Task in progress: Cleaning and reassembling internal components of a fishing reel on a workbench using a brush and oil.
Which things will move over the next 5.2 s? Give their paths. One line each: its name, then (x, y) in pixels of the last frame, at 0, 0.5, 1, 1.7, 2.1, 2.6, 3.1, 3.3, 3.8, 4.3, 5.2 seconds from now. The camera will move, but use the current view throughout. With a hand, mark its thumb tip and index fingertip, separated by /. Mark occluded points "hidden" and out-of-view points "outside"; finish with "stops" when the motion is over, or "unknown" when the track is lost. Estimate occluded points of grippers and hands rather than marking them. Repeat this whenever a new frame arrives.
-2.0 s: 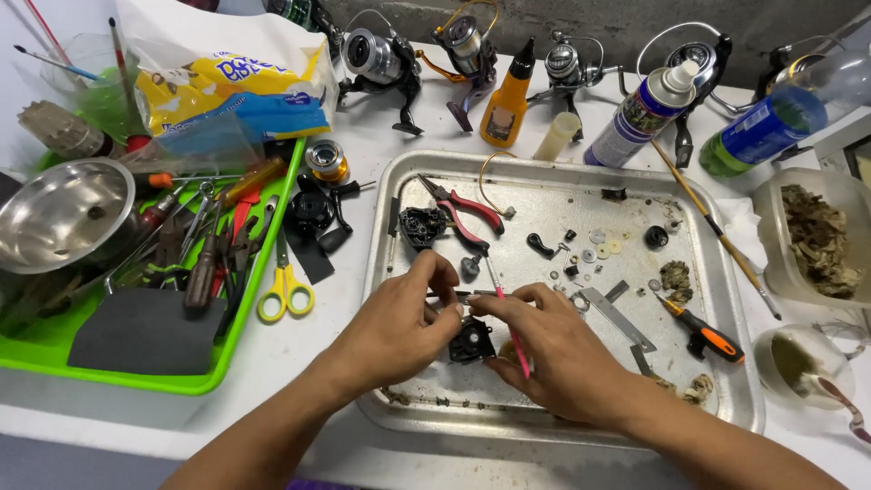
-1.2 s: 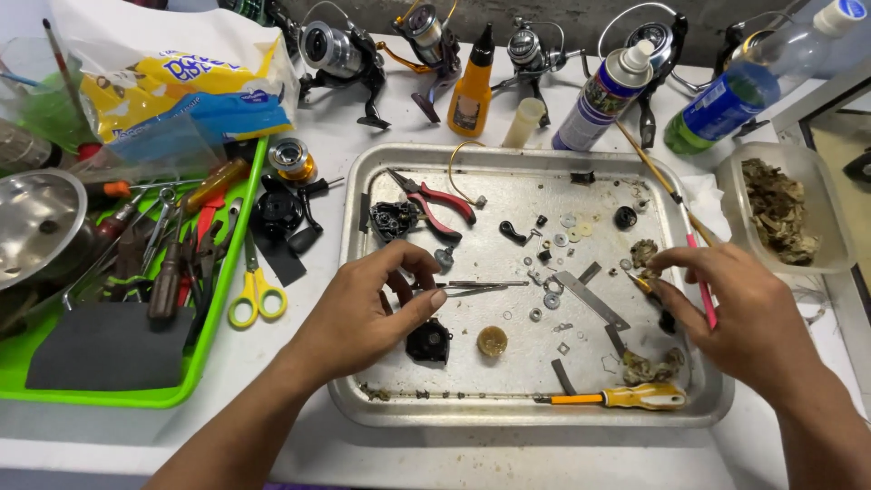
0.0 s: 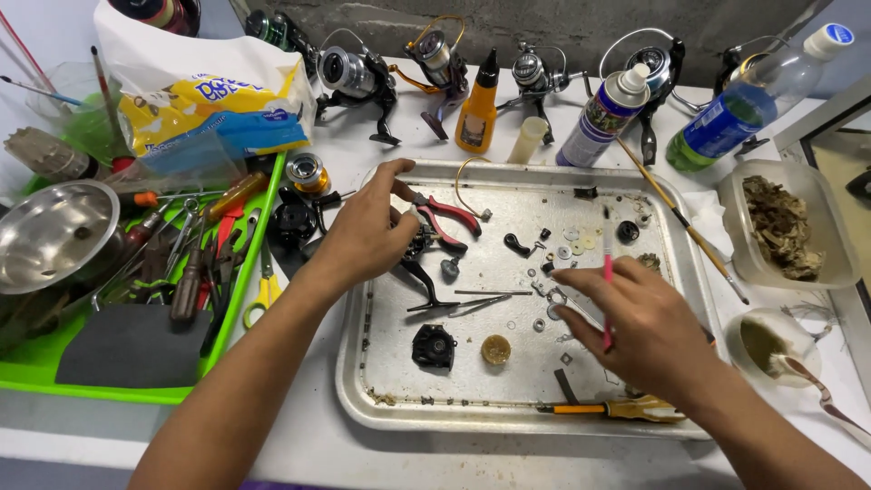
pink-handled small brush: (607, 279) (526, 261) (592, 253) (577, 250) (582, 203) (552, 174) (570, 183) (602, 223) (666, 241) (602, 278) (583, 287)
crumpled white tissue: (403, 208) (411, 226) (408, 194) (514, 264) (530, 228) (511, 194) (518, 195) stops
left hand: (412, 213)/(411, 168) (394, 231)/(404, 214) (389, 206)/(394, 195) (505, 263)/(516, 265) (516, 215)/(530, 222) (494, 226)/(479, 181) (406, 220)/(394, 239) (383, 219)/(388, 223) (394, 239)/(398, 221) (407, 236)/(408, 221) (458, 282)/(447, 289)
right hand: (554, 319)/(556, 282) (493, 296)/(483, 268) (542, 282)/(538, 252) (525, 271)/(531, 274) (533, 228)/(536, 223) (525, 198)/(525, 199) (540, 212)/(542, 194) (564, 251)/(557, 231) (636, 282)/(613, 227) (563, 317)/(554, 302) (544, 340)/(546, 315)

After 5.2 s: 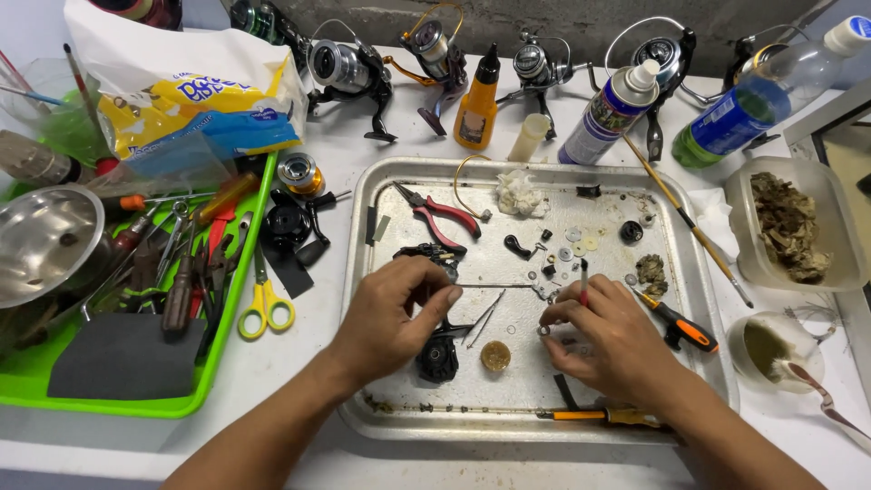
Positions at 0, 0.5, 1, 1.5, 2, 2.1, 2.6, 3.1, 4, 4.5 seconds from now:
pink-handled small brush: (584, 293) (568, 303) (557, 310) (595, 273) (570, 309) (561, 331) (548, 363) (562, 370) (539, 363) (539, 363)
small round metal bearing: (543, 329) (496, 340) (491, 343) (434, 281) (428, 284) (434, 290) (451, 303) (476, 337) (448, 314) (445, 310)
left hand: (456, 293)/(444, 300) (479, 343)/(483, 303) (489, 343)/(484, 339) (428, 281)/(425, 278) (424, 283)/(421, 284) (431, 290)/(428, 289) (448, 305)/(444, 305) (476, 340)/(469, 337) (449, 326)/(452, 322) (439, 316)/(440, 314)
right hand: (543, 346)/(546, 321) (491, 342)/(505, 327) (487, 351)/(497, 331) (589, 310)/(550, 278) (571, 323)/(569, 314) (560, 342)/(560, 332) (545, 372)/(562, 365) (523, 362)/(530, 340) (479, 384)/(471, 309) (521, 324)/(507, 292)

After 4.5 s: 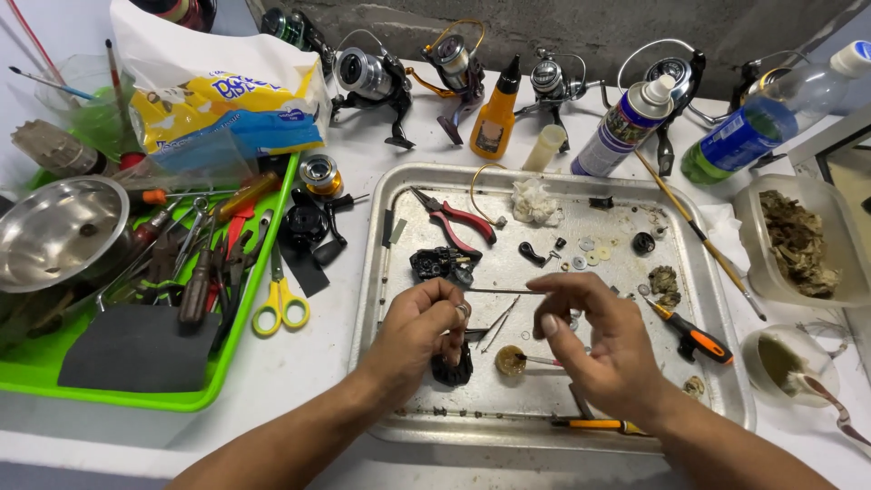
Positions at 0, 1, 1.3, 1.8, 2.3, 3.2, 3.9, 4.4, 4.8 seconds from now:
small round metal bearing: (464, 310) (449, 294) (460, 299) (487, 291) (480, 302) (480, 303) (480, 303) (486, 306) (511, 316)
orange oil bottle with black nozzle: (494, 117) (506, 83) (547, 196) (565, 279) (554, 286) (551, 289) (555, 287) (590, 288) (577, 308)
left hand: (459, 315)/(459, 313) (445, 298)/(446, 296) (456, 303)/(455, 301) (483, 296)/(480, 300) (477, 305)/(474, 308) (478, 307)/(475, 310) (478, 306)/(475, 309) (482, 310)/(479, 313) (508, 321)/(501, 320)
right hand: (545, 322)/(531, 290) (498, 95)/(527, 84) (538, 228)/(551, 181) (587, 302)/(578, 257) (581, 297)/(566, 267) (580, 295)/(566, 268) (590, 290)/(574, 268) (589, 325)/(592, 271) (539, 340)/(550, 312)

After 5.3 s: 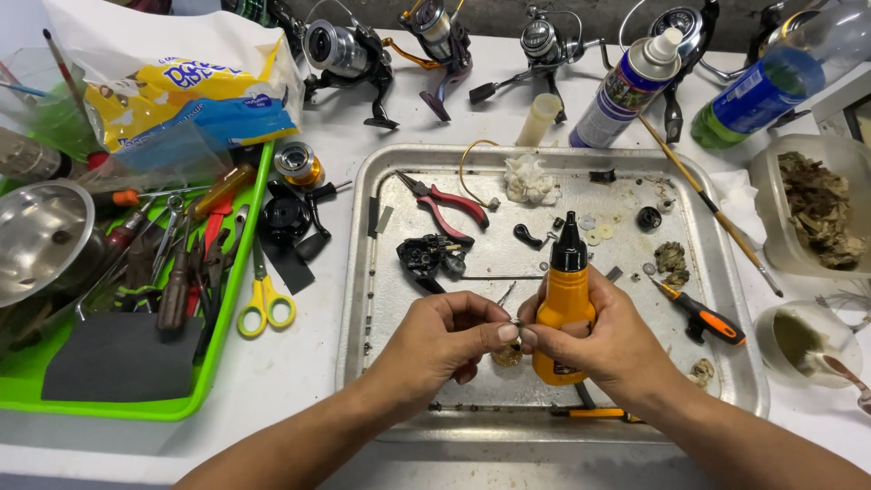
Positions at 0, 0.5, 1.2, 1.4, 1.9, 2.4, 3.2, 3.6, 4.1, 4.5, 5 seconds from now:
small round metal bearing: (517, 329) (522, 335) (516, 340) (497, 325) (485, 313) (486, 316) (488, 318) (488, 319) (487, 317) (486, 315) (479, 304)
orange oil bottle with black nozzle: (565, 305) (573, 308) (579, 311) (596, 305) (580, 289) (562, 296) (553, 295) (554, 295) (596, 273) (626, 252) (608, 223)
left hand: (515, 331)/(506, 329) (518, 353)/(516, 323) (521, 353)/(512, 336) (504, 340)/(493, 322) (490, 327)/(481, 312) (492, 327)/(477, 316) (493, 326)/(480, 313) (493, 328)/(480, 314) (494, 328)/(479, 315) (493, 325)/(478, 316) (483, 317)/(472, 303)
right hand: (524, 331)/(535, 302) (527, 337)/(539, 307) (537, 348)/(547, 313) (593, 336)/(595, 288) (603, 304)/(589, 264) (587, 294)/(574, 268) (587, 286)/(569, 273) (589, 288)/(570, 275) (609, 297)/(603, 245) (620, 284)/(632, 224) (597, 248)/(612, 202)

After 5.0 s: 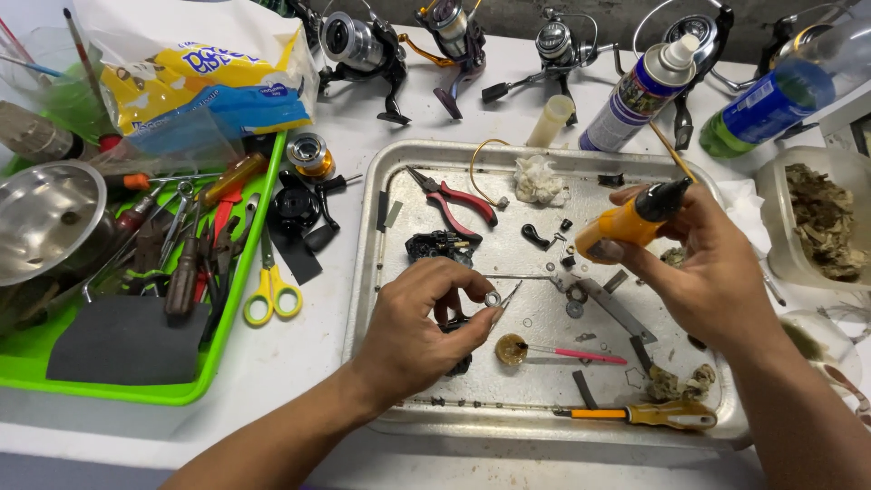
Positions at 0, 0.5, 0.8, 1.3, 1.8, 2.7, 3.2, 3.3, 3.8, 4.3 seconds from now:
small round metal bearing: (493, 299) (481, 285) (479, 287) (482, 286) (481, 283) (480, 284) (480, 284) (480, 284) (481, 287) (485, 292)
orange oil bottle with black nozzle: (626, 225) (491, 102) (504, 149) (514, 225) stops
left hand: (497, 313)/(487, 298) (485, 299)/(475, 284) (486, 295)/(476, 278) (490, 294)/(479, 281) (484, 297)/(474, 282) (483, 297)/(472, 286) (484, 299)/(473, 286) (483, 297)/(472, 286) (485, 300)/(475, 286) (488, 306)/(480, 287)
right hand: (611, 250)/(627, 205) (480, 120)/(497, 85) (495, 168)/(515, 125) (507, 244)/(517, 201) (633, 310)/(642, 288) (715, 394)/(722, 391) (689, 398)/(724, 399) (701, 392)/(715, 394) (724, 387)/(726, 390) (623, 327)/(616, 308)

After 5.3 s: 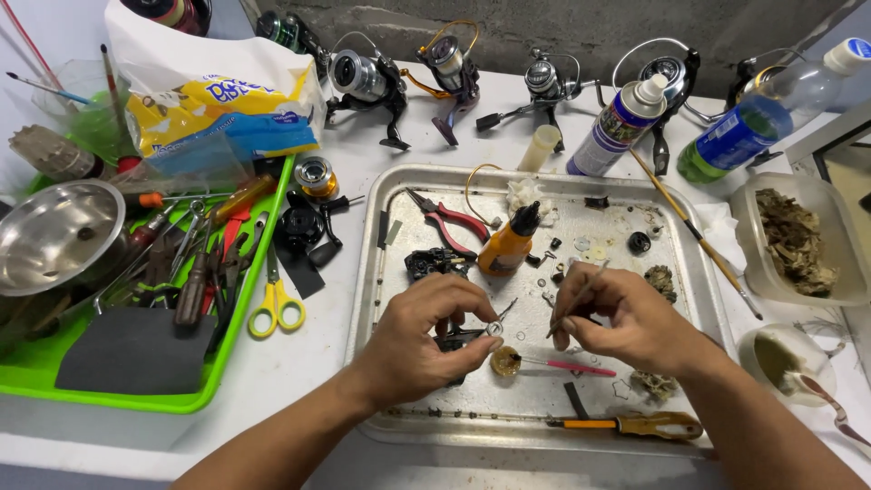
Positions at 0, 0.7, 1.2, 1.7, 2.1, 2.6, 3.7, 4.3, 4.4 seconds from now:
small round metal bearing: (494, 329) (520, 381) (516, 383) (509, 356) (511, 356) (516, 364) (517, 380) stops
thin metal shaft: (577, 298) (554, 321) (555, 330) (561, 344) (557, 351) (564, 355) (561, 367) stops
left hand: (496, 340)/(492, 323) (524, 394)/(517, 378) (519, 398)/(517, 375) (510, 369)/(506, 351) (514, 369)/(511, 351) (518, 377)/(517, 360) (514, 390)/(526, 373) stops
right hand: (562, 327)/(561, 325) (561, 319)/(549, 315) (594, 318)/(574, 312) (614, 338)/(599, 329) (584, 352)/(586, 349) (586, 353)/(587, 352) (576, 357)/(596, 368) (573, 370)/(607, 378) (574, 372)/(582, 369)

